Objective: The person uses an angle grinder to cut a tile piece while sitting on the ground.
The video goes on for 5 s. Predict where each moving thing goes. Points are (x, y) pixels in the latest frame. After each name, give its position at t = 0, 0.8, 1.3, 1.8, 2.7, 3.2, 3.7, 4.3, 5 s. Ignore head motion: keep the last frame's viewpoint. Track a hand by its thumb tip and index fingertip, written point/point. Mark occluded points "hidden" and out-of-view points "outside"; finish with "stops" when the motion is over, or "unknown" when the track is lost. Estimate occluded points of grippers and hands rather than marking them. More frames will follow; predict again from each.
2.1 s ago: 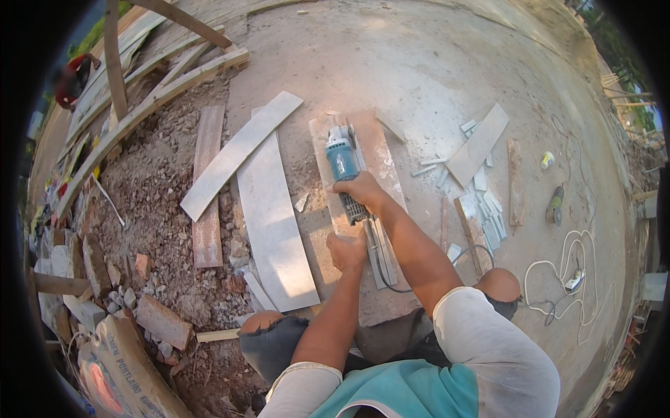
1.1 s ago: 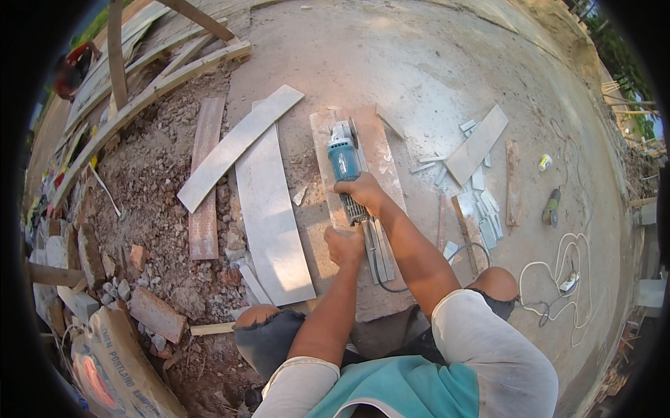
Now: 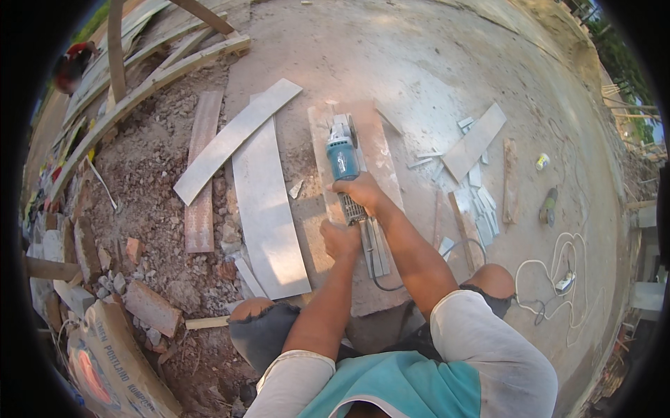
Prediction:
teal angle grinder: (343, 166) (345, 170) (346, 176) (346, 178) (349, 185) (350, 187) (349, 189) (380, 174) (479, 176)
narrow grey tile strip: (360, 226) (364, 231) (366, 234) (367, 236) (366, 242) (365, 247) (365, 250) (359, 198) (359, 199)
right hand: (331, 187)/(338, 186) (332, 192)/(340, 190) (333, 196)/(341, 195) (332, 199)/(341, 201) (334, 206)/(343, 206) (336, 209)/(343, 209) (339, 211)/(344, 210) (369, 197)/(376, 196) (468, 190)/(465, 193)

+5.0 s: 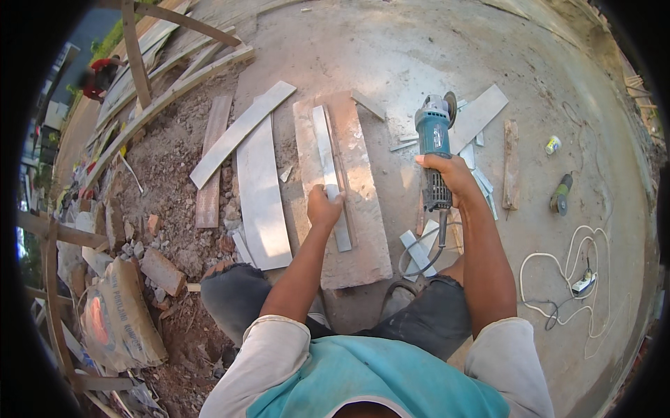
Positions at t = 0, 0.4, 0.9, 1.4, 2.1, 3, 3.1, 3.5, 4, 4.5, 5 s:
teal angle grinder: (434, 144) (439, 143) (439, 144) (421, 162) (421, 182) (479, 169) (479, 167) (462, 164) (445, 163) (408, 197) (382, 205)
thin tile offcut sliver: (341, 172) (343, 172) (383, 165) (379, 148) (379, 148) (404, 156) (423, 160) (408, 164) stops
left hand: (344, 196)/(324, 189) (353, 199)/(341, 197) (392, 168)/(384, 175) (429, 160)/(420, 162) (432, 189)/(415, 186) (421, 170)/(411, 169) (426, 171)/(413, 168) (346, 187)/(324, 182) (327, 187)/(326, 181) (330, 192)/(332, 187) (336, 190)/(335, 186)
right hand: (420, 158)/(424, 164) (423, 159)/(427, 165) (424, 160)/(428, 164) (413, 193)/(414, 184) (409, 215)/(415, 202) (467, 180)/(464, 183) (468, 178)/(464, 181) (453, 173)/(449, 174) (436, 177)/(430, 179) (411, 214)/(393, 212) (389, 216)/(374, 220)

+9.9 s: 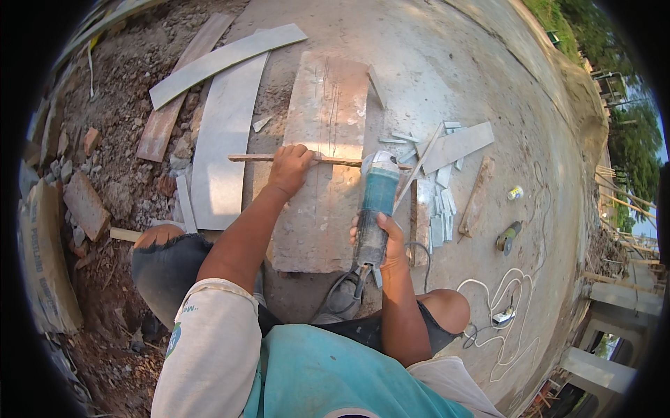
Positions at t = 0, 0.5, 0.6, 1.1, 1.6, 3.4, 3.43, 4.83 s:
teal angle grinder: (378, 202) (394, 201) (400, 201) (381, 205) hidden (379, 201) (381, 201) (427, 194)
left hand: (306, 162)/(311, 158) (309, 162)/(311, 158) (308, 161)/(311, 158) (307, 167)/(312, 162) (307, 163)/(313, 158) (307, 162)/(311, 158) (307, 162)/(311, 158) (333, 187)/(324, 178)
right hand: (380, 215)/(360, 215) (398, 212)/(376, 214) (403, 212)/(382, 211) (387, 221)/(364, 218) unknown

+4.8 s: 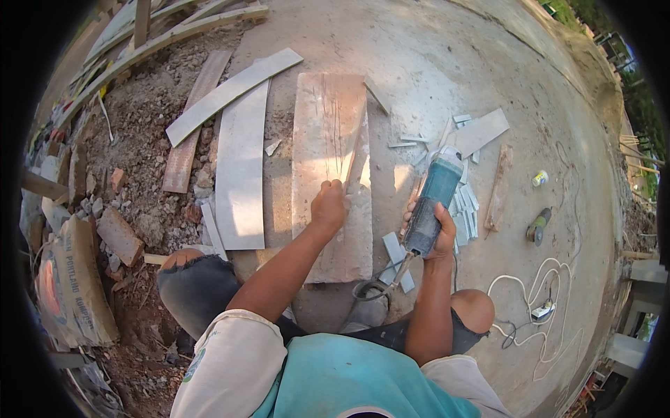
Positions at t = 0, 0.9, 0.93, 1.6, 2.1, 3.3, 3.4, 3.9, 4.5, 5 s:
teal angle grinder: (437, 193) (421, 195) (420, 195) (404, 193) (401, 199) (396, 195) (401, 192) (410, 191) (388, 207) (322, 235)
narrow grey tile strip: (344, 178) (350, 183) (349, 183) (343, 189) (335, 175) (330, 177) (334, 179) (338, 181) (342, 183) (352, 177)
left hand: (347, 199)/(337, 191) (353, 209)/(343, 204) (352, 208)/(343, 204) (335, 202)/(334, 196) (310, 184)/(321, 174) (315, 181)/(305, 180) (320, 186)/(308, 186) (298, 190)/(285, 172) (288, 211)/(278, 211) (291, 201)/(280, 201)
right hand: (440, 204)/(417, 199) (423, 208)/(403, 204) (422, 208)/(401, 206) (406, 210)/(385, 206) (406, 214)/(385, 211) (400, 211)/(379, 209) (405, 207)/(384, 204) (411, 205)/(390, 203) (395, 231)/(372, 221) (328, 260)/(312, 248)

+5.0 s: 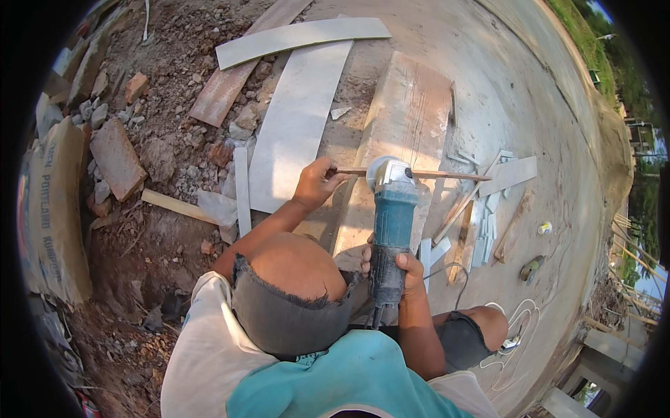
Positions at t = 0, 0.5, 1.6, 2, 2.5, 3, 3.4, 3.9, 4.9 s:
teal angle grinder: (393, 228) (371, 221) (383, 221) (393, 222) (405, 222) (419, 221) (428, 218) (430, 217) (445, 217)
narrow grey tile strip: (415, 175) (414, 174) (414, 173) (416, 174) (414, 173) (410, 173) (407, 174) (395, 173) (380, 172)
left hand: (346, 177)/(334, 172) (344, 176)/(336, 171) (347, 178)/(334, 171) (345, 178)/(332, 172) (344, 177)/(332, 173) (343, 177)/(330, 172) (333, 177)/(326, 172) (311, 181)/(308, 175) (292, 179)/(287, 175)
right hand: (399, 258)/(371, 238) (378, 248)/(353, 238) (388, 247)/(365, 236) (398, 248)/(375, 235) (408, 246)/(386, 237) (423, 242)/(399, 230) (431, 239)/(407, 227) (433, 237)/(409, 225) (449, 233)/(425, 222)

